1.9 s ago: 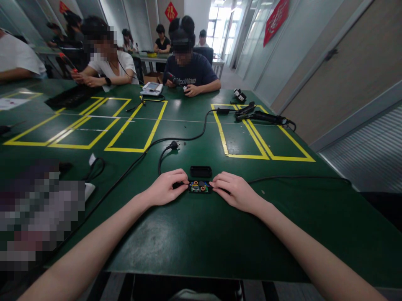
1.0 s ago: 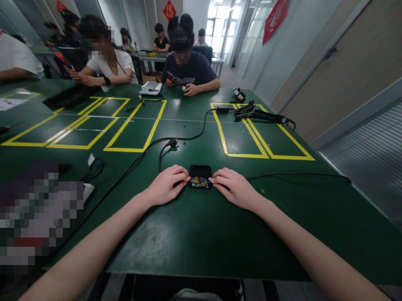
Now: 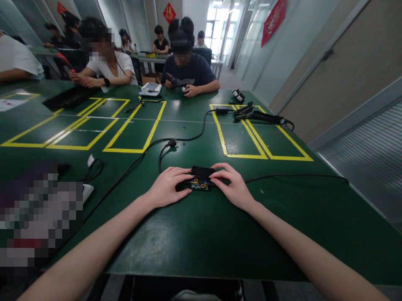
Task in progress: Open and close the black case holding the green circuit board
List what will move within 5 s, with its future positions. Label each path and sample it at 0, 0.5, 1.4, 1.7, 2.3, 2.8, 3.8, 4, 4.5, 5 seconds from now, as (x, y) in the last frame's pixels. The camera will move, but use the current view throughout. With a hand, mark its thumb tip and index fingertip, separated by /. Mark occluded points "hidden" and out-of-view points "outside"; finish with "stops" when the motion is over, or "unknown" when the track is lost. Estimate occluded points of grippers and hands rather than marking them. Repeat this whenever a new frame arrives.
black case lid: (202, 171) (201, 174) (201, 173) (201, 175) (201, 177) (200, 179) (200, 182) (200, 183) (196, 181) (199, 184)
left hand: (189, 189)/(195, 178) (189, 190)/(190, 174) (189, 189)/(195, 165) (189, 189)/(195, 164) (189, 190)/(194, 174) (189, 190)/(193, 179) (196, 188)/(198, 179) (197, 190)/(201, 179) (200, 189)/(195, 184) (200, 193)/(192, 185)
right hand: (212, 178)/(209, 179) (211, 177)/(209, 171) (211, 178)/(208, 173) (211, 178)/(207, 175) (213, 182)/(207, 176) (211, 186)/(207, 181) (204, 190)/(198, 179) (203, 190)/(198, 182) (210, 189)/(197, 186) (206, 192)/(200, 182)

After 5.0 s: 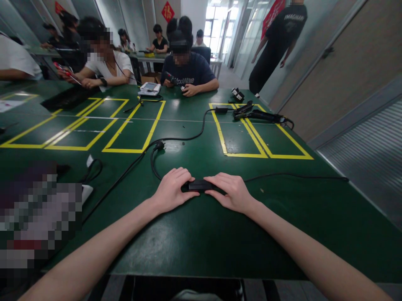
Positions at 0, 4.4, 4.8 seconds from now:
black case lid: (199, 184) (276, 158) (206, 193)
black case base: (199, 190) (276, 163) (207, 219)
green circuit board with black cord: hidden (284, 160) (208, 205)
left hand: (200, 193)/(192, 185) (190, 183)/(195, 180) (204, 207)/(207, 193)
right hand: (206, 191)/(200, 182) (275, 162)/(280, 159) (211, 207)/(204, 199)

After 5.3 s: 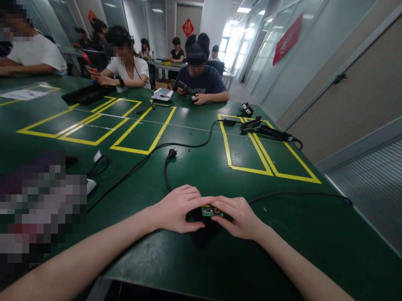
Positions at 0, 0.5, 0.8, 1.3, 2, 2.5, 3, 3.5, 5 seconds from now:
black case lid: (205, 197) (203, 191) (204, 191) (199, 183) (198, 181) (199, 179) (200, 178) (199, 175) (202, 176)
black case base: (203, 235) (200, 225) (201, 226) (200, 211) (197, 205) (195, 202) (193, 197) (191, 196) (202, 203)
green circuit board with black cord: (210, 211) (207, 212) (209, 208) (214, 195) (219, 190) (210, 192) (210, 193) (209, 192) (203, 188)
left hand: (203, 226)/(217, 200) (201, 213)/(207, 197) (205, 229)/(207, 199) (198, 208)/(192, 188) (188, 214)/(193, 182) (186, 211)/(193, 181) (182, 197)/(186, 177) (185, 191)/(188, 177) (194, 194)/(195, 177)
right hand: (213, 218)/(207, 209) (210, 219)/(203, 209) (210, 212)/(204, 203) (215, 198)/(212, 190) (238, 193)/(237, 193) (229, 196)/(226, 198) (230, 197)/(227, 198) (229, 194)/(225, 195) (221, 192)/(220, 194)

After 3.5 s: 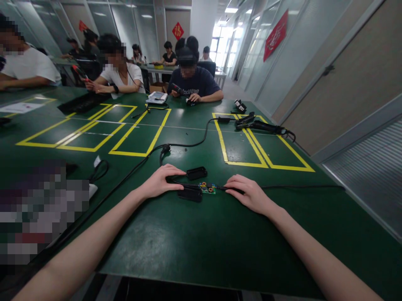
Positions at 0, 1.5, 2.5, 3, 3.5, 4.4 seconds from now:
black case base: (190, 193) (201, 199) stops
green circuit board with black cord: (208, 188) (201, 185) (202, 186) (201, 193) stops
left hand: (184, 189)/(187, 176) (193, 191)/(194, 175) (182, 181)/(182, 183) (180, 185)/(179, 189) (180, 190)/(176, 189) (180, 190)/(174, 190)

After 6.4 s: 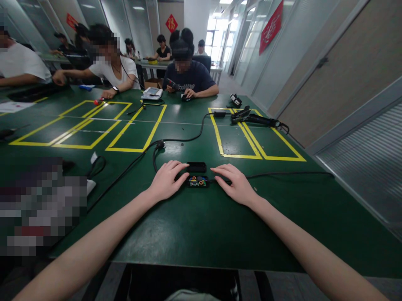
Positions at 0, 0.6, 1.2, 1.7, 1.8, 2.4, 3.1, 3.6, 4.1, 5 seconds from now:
black case lid: (196, 167) (198, 172) (201, 175) (200, 176) (200, 177) (197, 183) (200, 183) (200, 181) (200, 182) (201, 189)
black case base: (198, 183) (199, 189) (200, 190) (200, 189) (200, 189) (197, 190) (200, 191) (200, 190) (199, 189) (201, 193)
left hand: (188, 176)/(189, 170) (192, 193)/(193, 180) (192, 192)/(190, 182) (192, 191)/(187, 181) (192, 191)/(186, 181) (190, 192)/(187, 182) (191, 193)/(192, 181) (192, 192)/(192, 182) (189, 192)/(192, 181) (197, 194)/(197, 185)
right hand: (215, 178)/(206, 171) (213, 178)/(204, 178) (211, 180)/(207, 174) (211, 179)/(205, 177) (211, 179)/(206, 177) (209, 190)/(208, 187) (211, 190)/(208, 185) (208, 193)/(208, 187) (209, 191)/(208, 186) (203, 195)/(202, 187)

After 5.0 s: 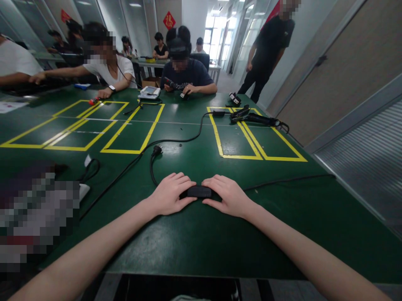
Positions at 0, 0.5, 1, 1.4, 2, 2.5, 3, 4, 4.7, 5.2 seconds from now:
black case lid: (200, 191) (200, 192) (200, 192) (201, 193) (203, 191) (203, 192) (196, 193) (275, 153) (280, 154) (284, 152)
black case base: (200, 196) (200, 196) (200, 197) (201, 198) (203, 195) (203, 196) (196, 196) (274, 157) (278, 158) (274, 159)
left hand: (196, 198)/(196, 188) (198, 198)/(199, 186) (198, 197)/(199, 187) (199, 198)/(201, 186) (199, 197)/(199, 185) (199, 197)/(198, 189) (200, 197)/(198, 189) (191, 191)/(197, 186) stops
right hand: (203, 198)/(201, 190) (204, 198)/(200, 190) (205, 198)/(199, 189) (204, 200)/(200, 190) (206, 198)/(205, 188) (205, 199)/(203, 191) (205, 199)/(194, 190) (268, 154)/(272, 147) (272, 158)/(279, 152) (278, 152)/(280, 154)

